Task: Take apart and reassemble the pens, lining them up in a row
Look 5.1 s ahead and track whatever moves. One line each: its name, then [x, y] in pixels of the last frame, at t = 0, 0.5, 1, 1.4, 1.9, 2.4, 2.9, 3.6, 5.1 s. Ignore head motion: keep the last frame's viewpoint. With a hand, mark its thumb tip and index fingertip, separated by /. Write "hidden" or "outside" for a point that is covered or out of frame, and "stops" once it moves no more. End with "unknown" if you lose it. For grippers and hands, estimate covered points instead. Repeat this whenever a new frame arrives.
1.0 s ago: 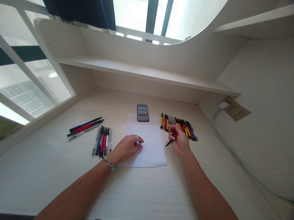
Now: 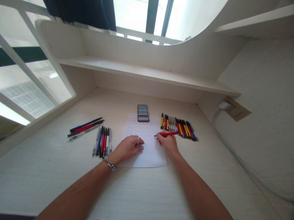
red pen with black grip: [167, 134] [167, 134] [160, 139] [155, 138] [147, 140] [201, 127] [195, 130] [196, 133] [196, 133]
left hand: [143, 147]/[145, 145] [143, 147]/[144, 145] [148, 144]/[149, 143] [143, 142]/[143, 143] [140, 138]/[140, 137] [140, 142]/[141, 139] [140, 142]/[142, 140] [140, 142]/[142, 141] [88, 131]/[88, 132]
right hand: [159, 135]/[157, 136] [159, 135]/[158, 137] [152, 136]/[148, 141] [170, 129]/[163, 130] [156, 143]/[152, 144] [202, 132]/[202, 132] [198, 134]/[198, 134] [150, 114]/[149, 117] [157, 141]/[155, 140]

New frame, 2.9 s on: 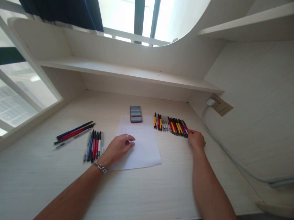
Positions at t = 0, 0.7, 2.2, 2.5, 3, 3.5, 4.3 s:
clear pen: [72, 140] [72, 140] [73, 138] [123, 137] [136, 141] stops
left hand: [134, 143]/[135, 141] [133, 143]/[135, 142] [77, 136]/[77, 137] [119, 139]/[119, 138] [133, 141]/[134, 140] [130, 144]/[131, 138] [134, 143]/[136, 141]
right hand: [189, 131]/[189, 131] [143, 115]/[142, 117] [150, 141]/[148, 140] [154, 138]/[152, 138] [154, 138]/[152, 138] [150, 140]/[148, 136] [143, 137]/[142, 143]

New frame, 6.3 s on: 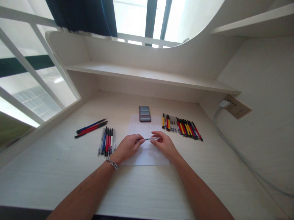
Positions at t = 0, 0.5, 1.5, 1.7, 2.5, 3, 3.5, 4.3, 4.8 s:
clear pen: [147, 139] [146, 140] [139, 140] [139, 140] [135, 138] [136, 139] [135, 138] [136, 138] [135, 137]
clear pen barrel: hidden hidden [155, 137] [157, 136] [146, 128] stops
thin black ink refill: hidden hidden [146, 139] [146, 138] [143, 136] [143, 136] [142, 136] [144, 136] [150, 133]
left hand: [144, 140]/[145, 142] [143, 140]/[143, 145] [141, 141]/[143, 141] [141, 140]/[143, 141] [138, 139]/[140, 138] [139, 139]/[141, 139] [138, 138]/[140, 139] [139, 139]/[141, 138] [139, 138]/[141, 135]
right hand: [152, 140]/[152, 134] [152, 141]/[152, 138] [156, 139]/[155, 136] [158, 138]/[157, 135] [148, 127]/[146, 126] [149, 132]/[147, 130] [157, 129]/[155, 128] [152, 130]/[150, 129] [156, 132]/[153, 132]

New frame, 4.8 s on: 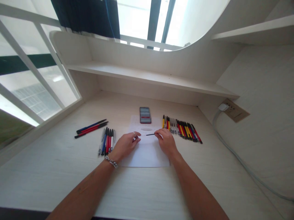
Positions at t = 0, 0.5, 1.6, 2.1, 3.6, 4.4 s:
clear pen: [136, 138] [136, 138] [136, 139] [140, 140] stops
left hand: [140, 139]/[142, 136] [141, 138]/[141, 137] [141, 140]/[142, 138] [144, 143]/[144, 138] [144, 141]/[145, 140] [145, 145]/[147, 138]
right hand: [157, 134]/[154, 134] [155, 135]/[154, 134] [152, 140]/[149, 136] [149, 141]/[146, 139] stops

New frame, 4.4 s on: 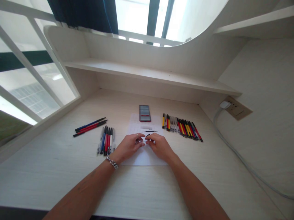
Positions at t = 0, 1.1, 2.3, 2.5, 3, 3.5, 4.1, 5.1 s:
clear pen: [140, 140] [138, 138] [139, 139] [139, 139] [139, 137] [138, 137] [139, 137] [137, 133]
left hand: [144, 143]/[146, 136] [142, 139]/[143, 138] [143, 140]/[145, 138] [143, 140]/[145, 139] [144, 139]/[145, 136] [143, 138]/[145, 136] [144, 139]/[146, 137] [139, 134]/[142, 132]
right hand: [148, 142]/[145, 140] [152, 144]/[150, 141] [148, 138]/[146, 137] [148, 139]/[146, 137] [151, 136]/[149, 133] [153, 134]/[151, 132] [151, 134]/[148, 131] [159, 132]/[156, 131]

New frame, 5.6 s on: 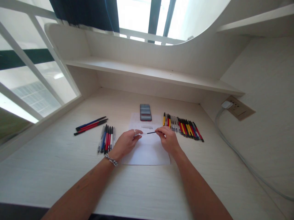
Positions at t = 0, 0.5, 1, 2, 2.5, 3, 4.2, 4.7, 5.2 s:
clear pen: [138, 135] [138, 136] [137, 136] [138, 136] [136, 135] [136, 135] [147, 137] stops
clear pen barrel: [147, 126] [147, 126] [147, 126] [147, 126] [147, 126] [160, 128] hidden hidden hidden
thin black ink refill: [152, 133] [148, 134] [146, 133] [147, 134] [146, 133] [146, 133] hidden hidden hidden
right hand: [157, 133]/[154, 133] [158, 128]/[155, 128] [153, 129]/[152, 129] [156, 134]/[153, 134] [153, 126]/[151, 124] [163, 129]/[161, 127] [157, 137]/[153, 136] [155, 137]/[154, 144] [156, 137]/[153, 138]

